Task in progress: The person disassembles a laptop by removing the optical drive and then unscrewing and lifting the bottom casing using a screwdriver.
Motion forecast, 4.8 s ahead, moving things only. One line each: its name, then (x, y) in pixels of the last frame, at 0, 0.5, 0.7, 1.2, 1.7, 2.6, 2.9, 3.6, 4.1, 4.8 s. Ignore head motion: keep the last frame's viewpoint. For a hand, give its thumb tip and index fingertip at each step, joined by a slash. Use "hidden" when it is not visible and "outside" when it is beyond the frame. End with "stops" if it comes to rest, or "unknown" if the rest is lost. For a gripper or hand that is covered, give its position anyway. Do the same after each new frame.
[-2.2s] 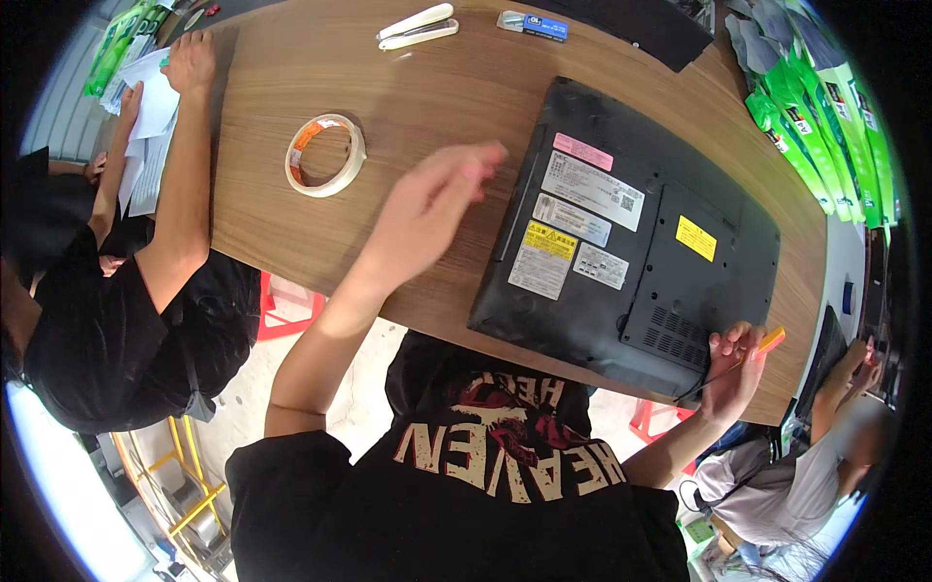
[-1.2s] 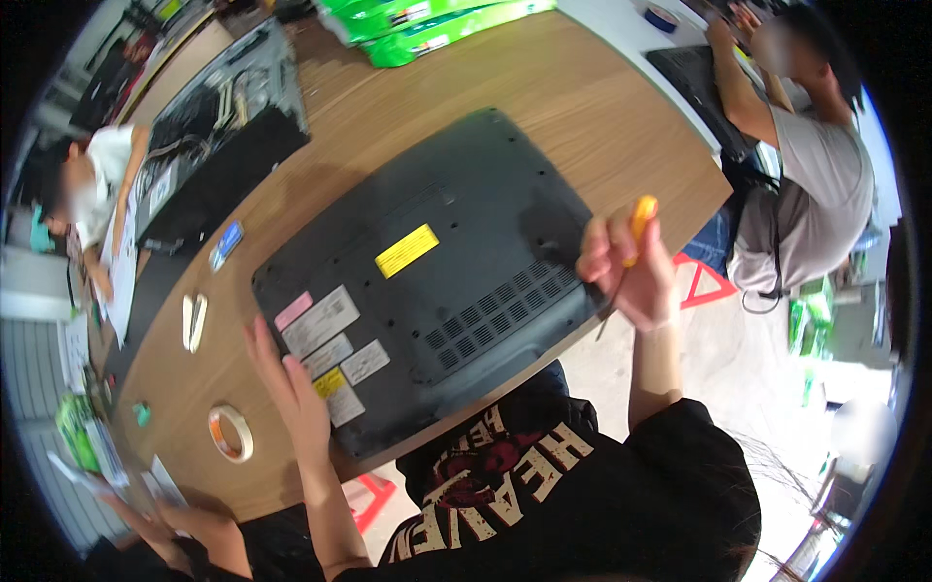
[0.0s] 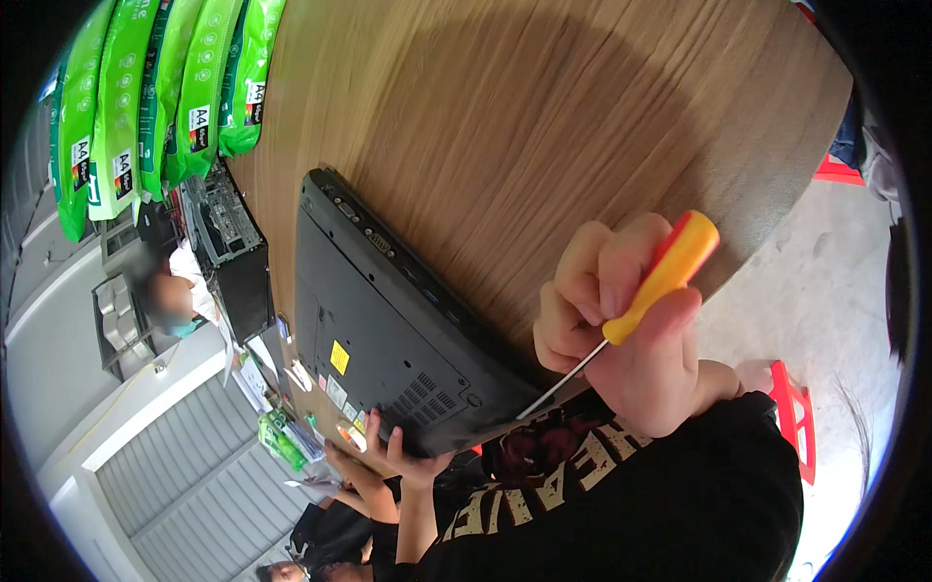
black laptop: (386, 332) (380, 327) (386, 320) (388, 329) (384, 328) (363, 386) (371, 376) (353, 397) (356, 382) (322, 353)
yellow and red screwdriver: (619, 329) (565, 368) (560, 315) (353, 212) (321, 124) (561, 451) (571, 421) (536, 464) (539, 450) (160, 408)
left hand: (457, 442)/(393, 430) (439, 434)/(386, 409) (439, 432)/(392, 407) (446, 414)/(401, 395) (447, 411)/(414, 404) (423, 435)/(453, 410) (425, 423)/(452, 409) (395, 444)/(400, 435) (448, 439)/(424, 413) (462, 420)/(440, 401)
right hand: (708, 308)/(604, 303) (609, 408)/(595, 353) (579, 391)/(575, 337) (342, 226)/(352, 192) (319, 156)/(347, 129) (543, 437)/(557, 433) (542, 404)/(570, 406) (494, 408)/(533, 433) (493, 402)/(538, 421) (192, 356)/(169, 338)

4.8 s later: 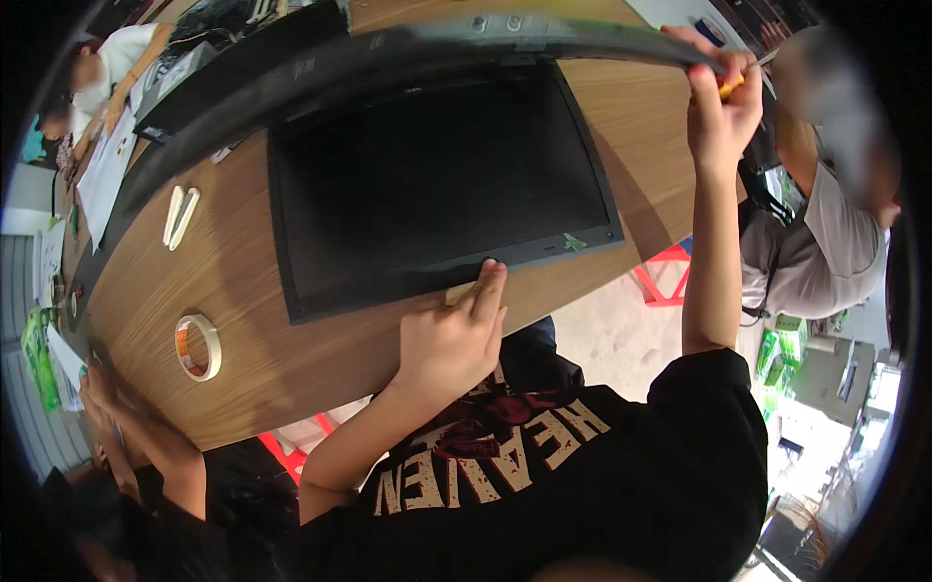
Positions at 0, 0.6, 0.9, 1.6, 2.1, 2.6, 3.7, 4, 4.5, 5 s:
black laptop: (437, 131) (420, 114) (417, 119) (433, 125) (444, 125) (433, 62) (410, 164) (431, 179) stops
yellow and red screwdriver: (735, 81) (698, 17) (710, 28) (710, 169) (725, 215) outside (619, 164) (595, 219) (541, 256) (543, 260)
left hand: (495, 307)/(499, 266) (501, 254)/(506, 203) (497, 246)/(494, 210) (511, 271)/(511, 243) (495, 251)/(499, 235) (414, 101)/(409, 86) (405, 282)/(402, 240) (417, 298)/(423, 263) stops
right hand: (693, 62)/(721, 76) (689, 3)/outside (687, 9)/(698, 17) (683, 156)/(694, 167) (709, 193)/(691, 201) outside (582, 158)/(566, 168) (598, 233)/(580, 225) (592, 277)/(561, 258) (599, 293)/(558, 263)

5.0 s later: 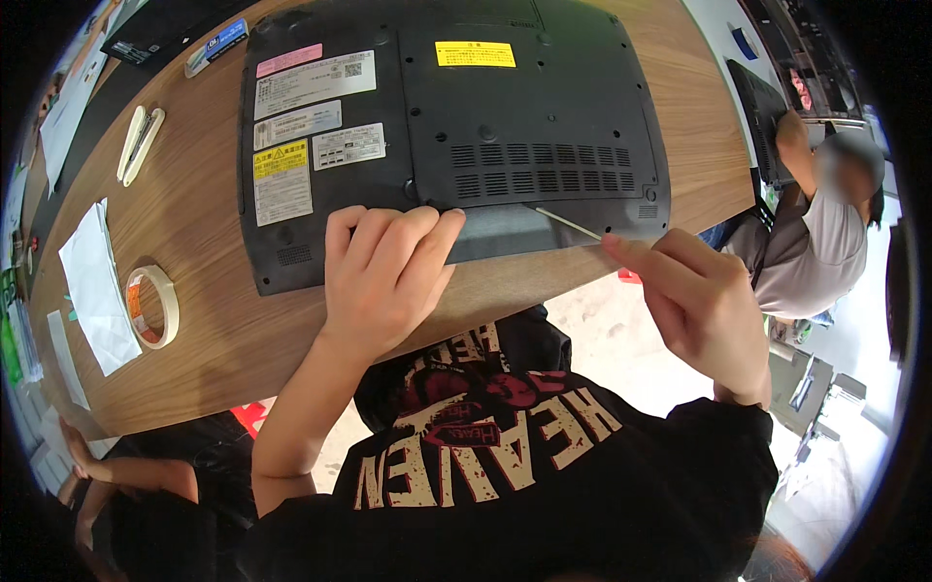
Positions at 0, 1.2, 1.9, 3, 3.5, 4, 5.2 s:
yellow and red screwdriver: (597, 236) (553, 269) (661, 228) (690, 172) (694, 112) (668, 88) (670, 89)
left hand: (435, 257)/(454, 220) (442, 246)/(461, 217) (528, 203)/(534, 172) (444, 209)/(477, 138) (447, 229)/(471, 207) stops
right hand: (648, 282)/(619, 244) (556, 293)/(556, 256) (706, 267)/(683, 240) (681, 181)/(674, 154) (731, 91)/(722, 85) (703, 61)/(693, 64) (707, 64)/(692, 58)

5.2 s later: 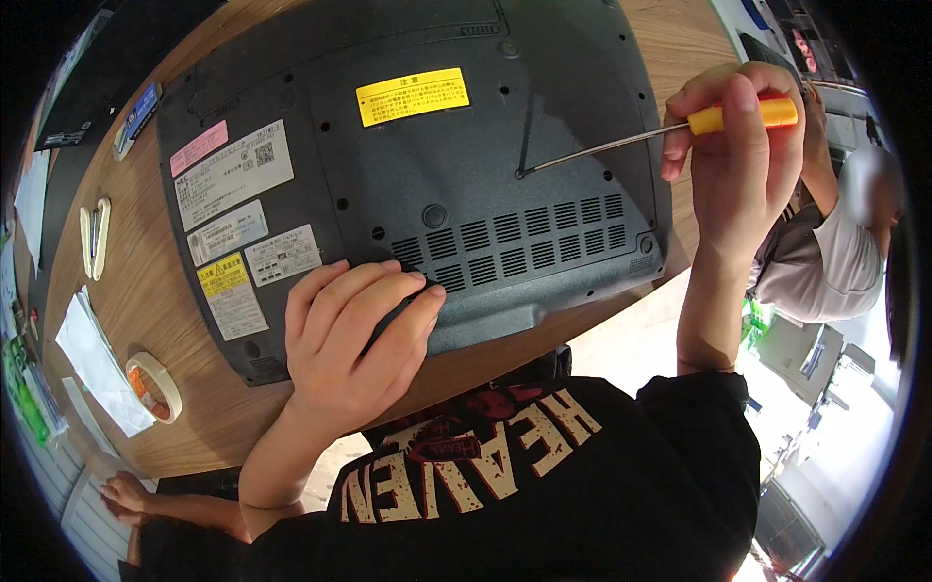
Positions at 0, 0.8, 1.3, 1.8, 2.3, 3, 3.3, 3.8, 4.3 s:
yellow and red screwdriver: (692, 124) (634, 126) (633, 100) (648, 126) (626, 138) (692, 165) (706, 168) (694, 133) (646, 151)
roll of masking tape: (153, 387) (153, 387) (153, 387) (153, 387) (153, 387) (152, 395) (166, 352) (173, 341) (173, 341)
left hand: (417, 310)/(431, 298) (486, 203)/(509, 94) (611, 109)/(604, 71) (642, 149)/(627, 84) (597, 163)/(612, 121) (175, 380)/(116, 386) (204, 345)/(127, 339) (189, 344)/(117, 347) (169, 383)/(125, 369)
right hand: (750, 94)/(727, 79) (601, 172)/(605, 133) (751, 93)/(770, 78) (719, 200)/(740, 119) (753, 145)/(699, 78) (802, 128)/(716, 117) (823, 151)/(738, 120) (760, 99)/(741, 63) (681, 159)/(720, 31)

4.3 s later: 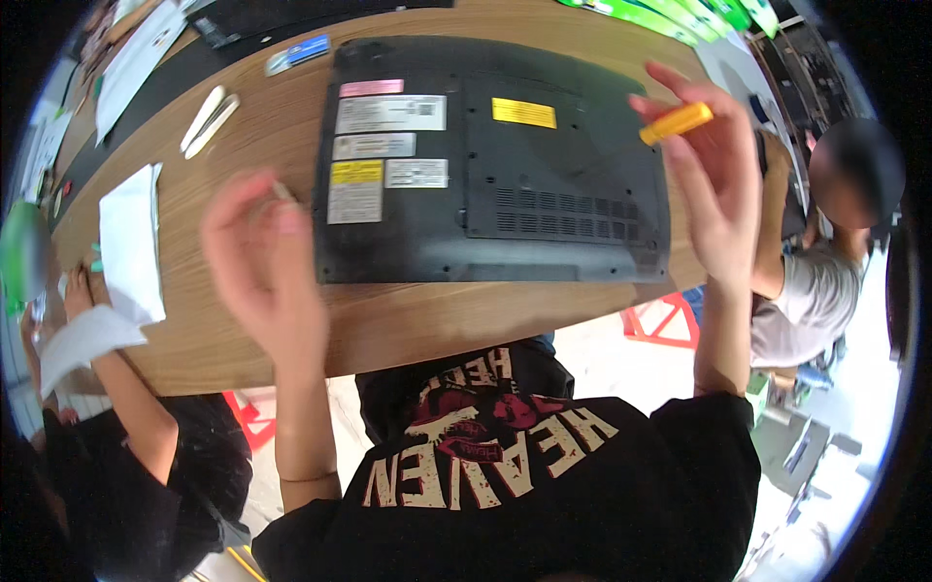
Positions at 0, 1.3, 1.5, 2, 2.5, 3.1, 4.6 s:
yellow and red screwdriver: (652, 132) (717, 147) (743, 167) (736, 208) (705, 221) (702, 219) (721, 183)
left hand: (290, 206)/(256, 172) (573, 174)/(574, 162) (575, 174)/(578, 164) (571, 170)/(571, 163) (239, 191)/(229, 191) (237, 232)/(237, 220) (544, 296)/(551, 264)
right hand: (666, 136)/(678, 85) (740, 160)/(767, 124) (766, 185)/(790, 158) (754, 219)/(774, 202) (721, 232)/(733, 215) (718, 232)/(726, 213) (731, 177)/(744, 138)

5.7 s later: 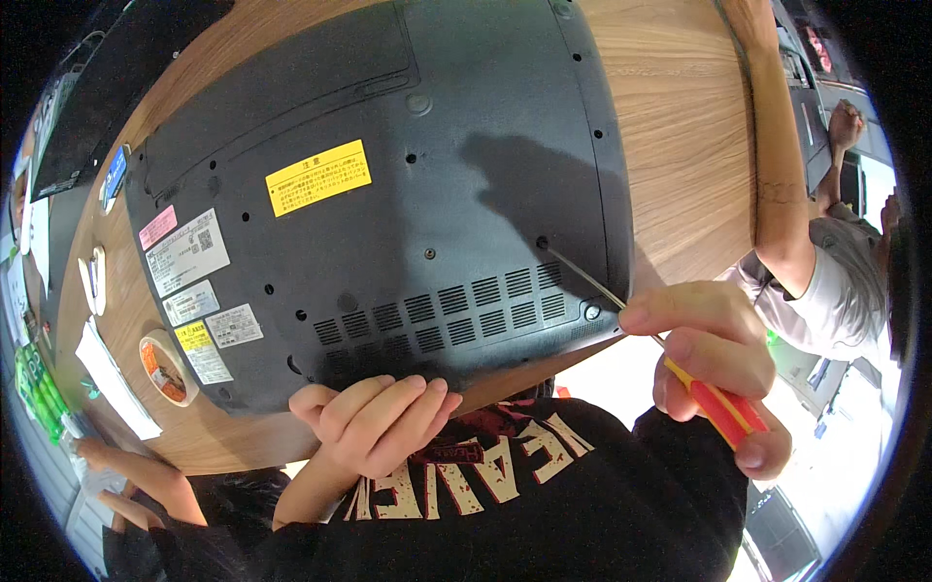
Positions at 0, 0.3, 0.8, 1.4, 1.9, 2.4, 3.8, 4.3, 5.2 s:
yellow and red screwdriver: (670, 356) (609, 382) (681, 241) (561, 63) (682, 122) (623, 423) (526, 430) (504, 479) (717, 242)
black vented laptop cover panel: (425, 215) (425, 215) (425, 215) (425, 215) (425, 215) (425, 215) (425, 215) (403, 161) outside
left hand: (447, 398)/(439, 385) (444, 381)/(439, 376) (451, 380)/(442, 372) (462, 378)/(439, 360) (445, 371)/(438, 358) (381, 397)/(372, 398) (321, 363)/(292, 310) (225, 339)/(216, 319) unknown
right hand: (665, 409)/(745, 484) (588, 409)/(625, 453) (673, 222)/(725, 169) (523, 30)/(538, 12) (714, 92)/(693, 69) (611, 448)/(689, 399) (500, 439)/(508, 446) (485, 482)/(493, 504) (739, 247)/(737, 225)

